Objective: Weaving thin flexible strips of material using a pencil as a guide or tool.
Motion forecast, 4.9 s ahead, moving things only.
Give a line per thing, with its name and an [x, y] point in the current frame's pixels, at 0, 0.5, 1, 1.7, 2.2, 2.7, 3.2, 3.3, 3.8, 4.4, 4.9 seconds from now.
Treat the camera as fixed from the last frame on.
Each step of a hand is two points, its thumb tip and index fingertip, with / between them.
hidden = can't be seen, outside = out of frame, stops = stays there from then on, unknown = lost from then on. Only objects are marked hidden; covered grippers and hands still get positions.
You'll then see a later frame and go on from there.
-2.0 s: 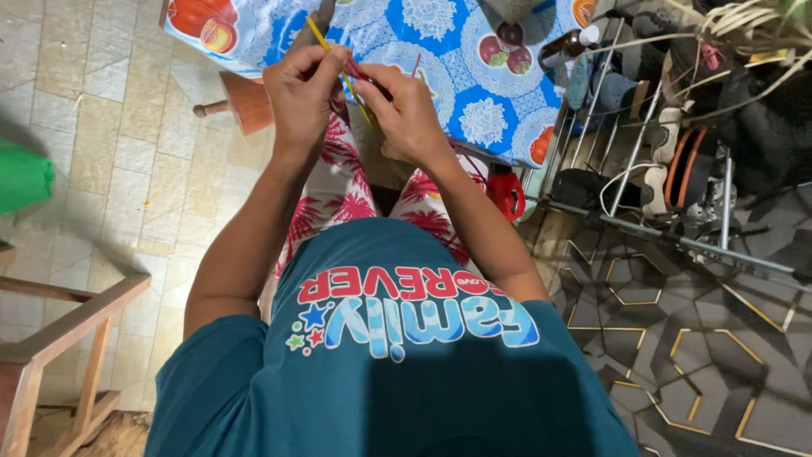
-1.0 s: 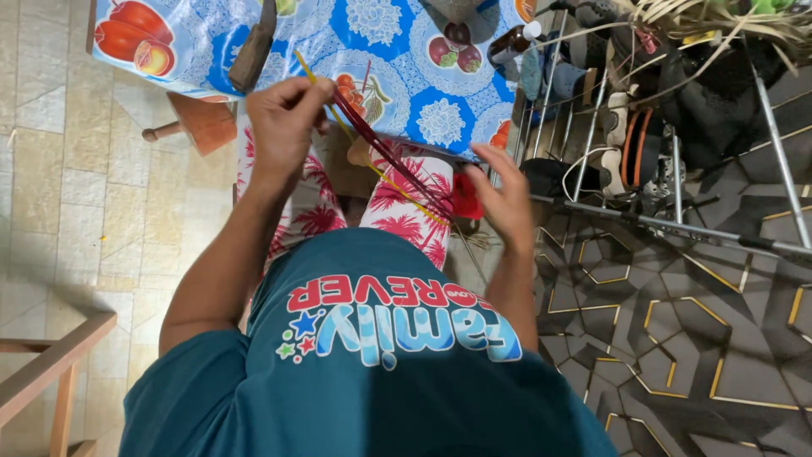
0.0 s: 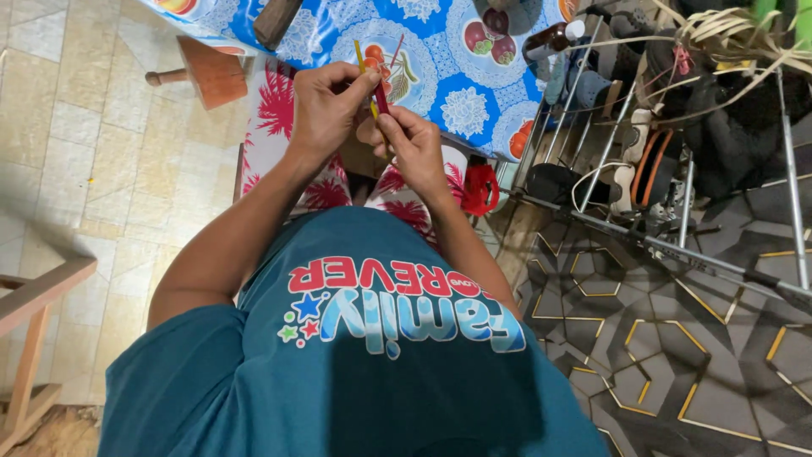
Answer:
bunch of red and yellow strips: [377, 102] [401, 119] [421, 111] [412, 112] [456, 129] [521, 120] [441, 69] [437, 71] [415, 82] [399, 96] [391, 112]
left hand: [376, 70]/[378, 85] [264, 13]/[263, 19] unknown
right hand: [383, 116]/[368, 111] [401, 130]/[390, 135] [418, 119]/[411, 129] [409, 122]/[400, 128] [453, 141]/[447, 150] [508, 129]/[498, 128] [434, 81]/[417, 76] [428, 85]/[413, 79] [411, 98]/[398, 95] [404, 108]/[391, 106] [395, 128]/[383, 126]

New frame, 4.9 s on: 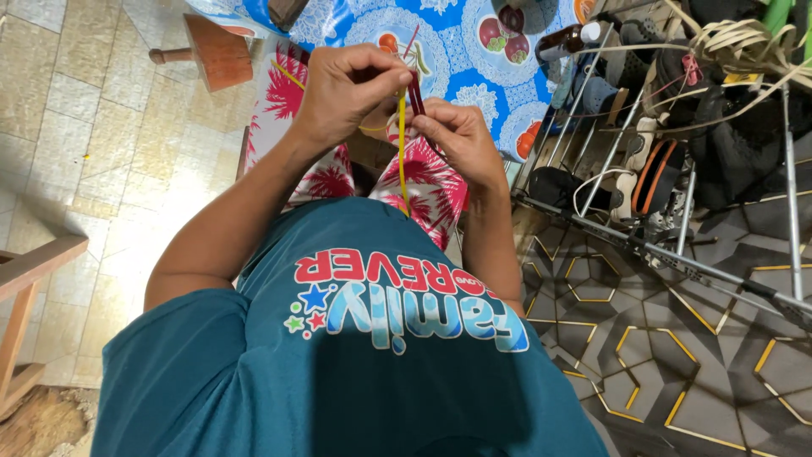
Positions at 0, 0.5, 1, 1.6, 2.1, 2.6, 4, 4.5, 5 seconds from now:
left hand: [408, 72]/[410, 73] [409, 77]/[409, 69] [411, 84]/[405, 72] [406, 86]/[398, 66] [403, 89]/[397, 79] [405, 97]/[402, 86] [383, 36]/[388, 45] [421, 91]/[428, 87] [388, 43]/[394, 53]
right hand: [413, 121]/[401, 119] [421, 96]/[408, 98] [412, 96]/[398, 95] [405, 102]/[391, 97] [403, 116]/[389, 113] [402, 111]/[386, 98] [538, 225]/[545, 214] [425, 116]/[410, 96] [515, 229]/[521, 219]

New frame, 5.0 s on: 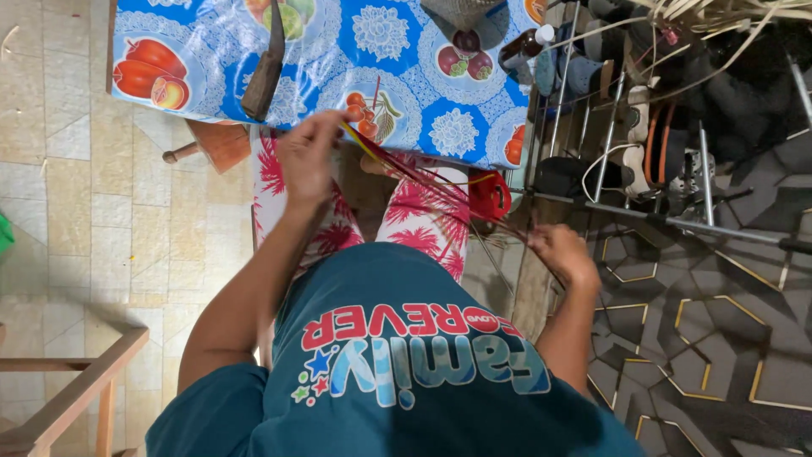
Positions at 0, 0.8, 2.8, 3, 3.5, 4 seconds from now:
bunch of red and yellow strips: [378, 152] [419, 174] [455, 142] [458, 125] [405, 127] [396, 145]
thin tan strip: hidden hidden outside [371, 22] [433, 134] [435, 146]
left hand: [345, 114]/[353, 121] [412, 162]/[419, 157] outside outside [409, 163]/[405, 161] [417, 161]/[415, 156]
right hand: [523, 236]/[528, 224] [427, 182]/[416, 177] [470, 160]/[460, 150] [471, 150]/[458, 142] [426, 153]/[418, 147] [411, 164]/[406, 153]

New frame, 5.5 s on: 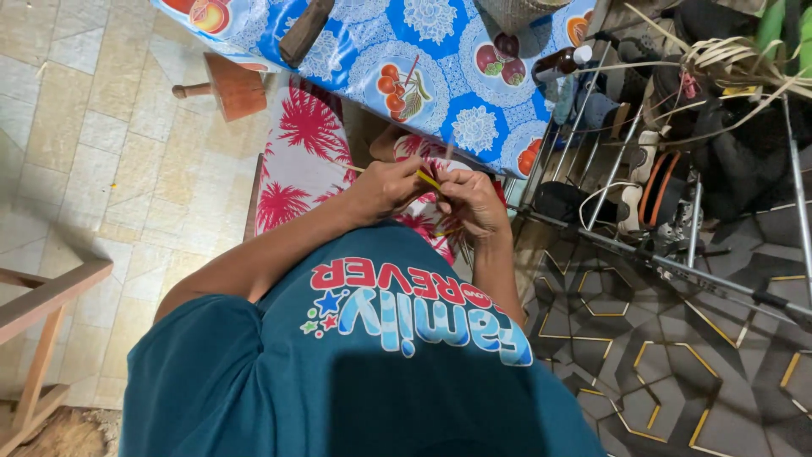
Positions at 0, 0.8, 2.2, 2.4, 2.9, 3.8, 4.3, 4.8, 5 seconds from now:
bunch of red and yellow strips: [430, 180] [430, 176] [421, 132] [423, 129] [429, 139] [429, 149] [430, 149] [423, 157] [423, 160]
thin tan strip: [358, 170] [424, 191] [427, 155] [429, 155] hidden hidden hidden hidden [413, 195]
left hand: [429, 187]/[420, 189] [432, 190]/[430, 190] [433, 154]/[432, 150] [428, 150]/[429, 149] [427, 163]/[428, 156] [424, 165]/[424, 160] [425, 166]/[424, 159] [420, 167]/[417, 165] [418, 173]/[408, 172]
right hand: [438, 189]/[440, 187] [439, 188]/[446, 189] [432, 153]/[431, 134] [434, 152]/[436, 133] [428, 162]/[432, 147] [435, 161]/[438, 152] [437, 164]/[436, 157] [434, 176]/[431, 175] [433, 183]/[431, 182]

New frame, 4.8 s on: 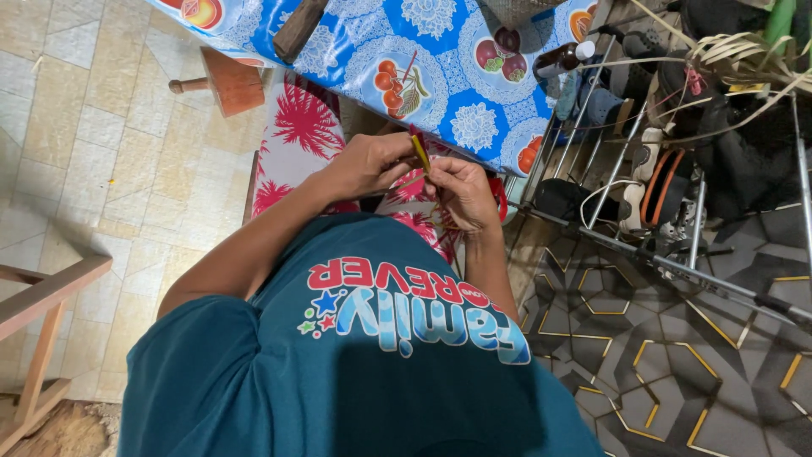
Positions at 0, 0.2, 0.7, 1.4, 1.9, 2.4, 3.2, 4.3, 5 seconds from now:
bunch of red and yellow strips: [421, 154] [420, 157] [424, 166] [433, 125] [418, 125] [409, 122] [399, 111] [405, 121] [396, 117]
thin tan strip: hidden [410, 192] [400, 208] [428, 148] [432, 126] [430, 129] [435, 115] [454, 124] [441, 105]
left hand: [417, 164]/[414, 162] [415, 170]/[405, 169] [424, 171]/[414, 167] [427, 146]/[425, 140] [423, 147]/[427, 135] [417, 144]/[416, 140] [409, 141]/[412, 140] [414, 134]/[414, 135] [416, 135]/[412, 138]
right hand: [432, 172]/[429, 171] [431, 179]/[429, 179] [425, 185]/[426, 185] [432, 144]/[434, 146] [424, 144]/[422, 144] [419, 149]/[421, 144] [417, 135]/[420, 128] [415, 136]/[418, 129] [415, 142]/[413, 127]

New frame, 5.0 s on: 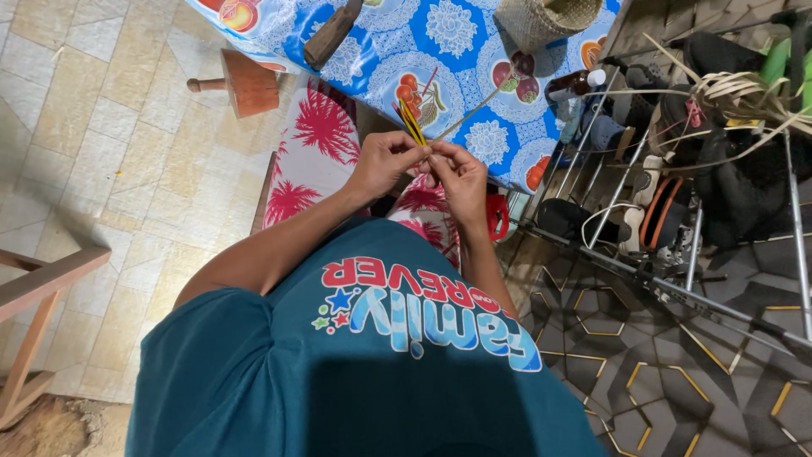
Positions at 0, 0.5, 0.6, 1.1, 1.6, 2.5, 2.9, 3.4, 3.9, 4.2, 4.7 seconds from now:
bunch of red and yellow strips: [415, 131] [423, 129] [420, 130] [427, 141] [430, 139] [416, 136] [417, 138] [436, 131] [416, 134] [416, 134] [423, 136]
thin tan strip: [459, 123] [459, 135] [462, 129] [456, 164] [424, 157] [369, 139] [419, 163] [415, 175] [412, 189] [412, 189] [426, 161]
left hand: [433, 149]/[429, 152] [427, 148]/[426, 153] [431, 148]/[429, 154] [431, 165]/[430, 163] [429, 166]/[426, 158] [419, 165]/[423, 157] [421, 157]/[418, 150] [429, 159]/[430, 153] [416, 155]/[418, 155] [413, 154]/[415, 158] [426, 161]/[424, 158]
right hand: [430, 156]/[430, 142] [430, 158]/[434, 138] [434, 153]/[435, 137] [429, 163]/[427, 155] [427, 160]/[429, 154] [424, 170]/[422, 161] [424, 167]/[422, 161] [434, 157]/[436, 151] [421, 159]/[429, 146] [420, 160]/[425, 149] [426, 164]/[431, 165]

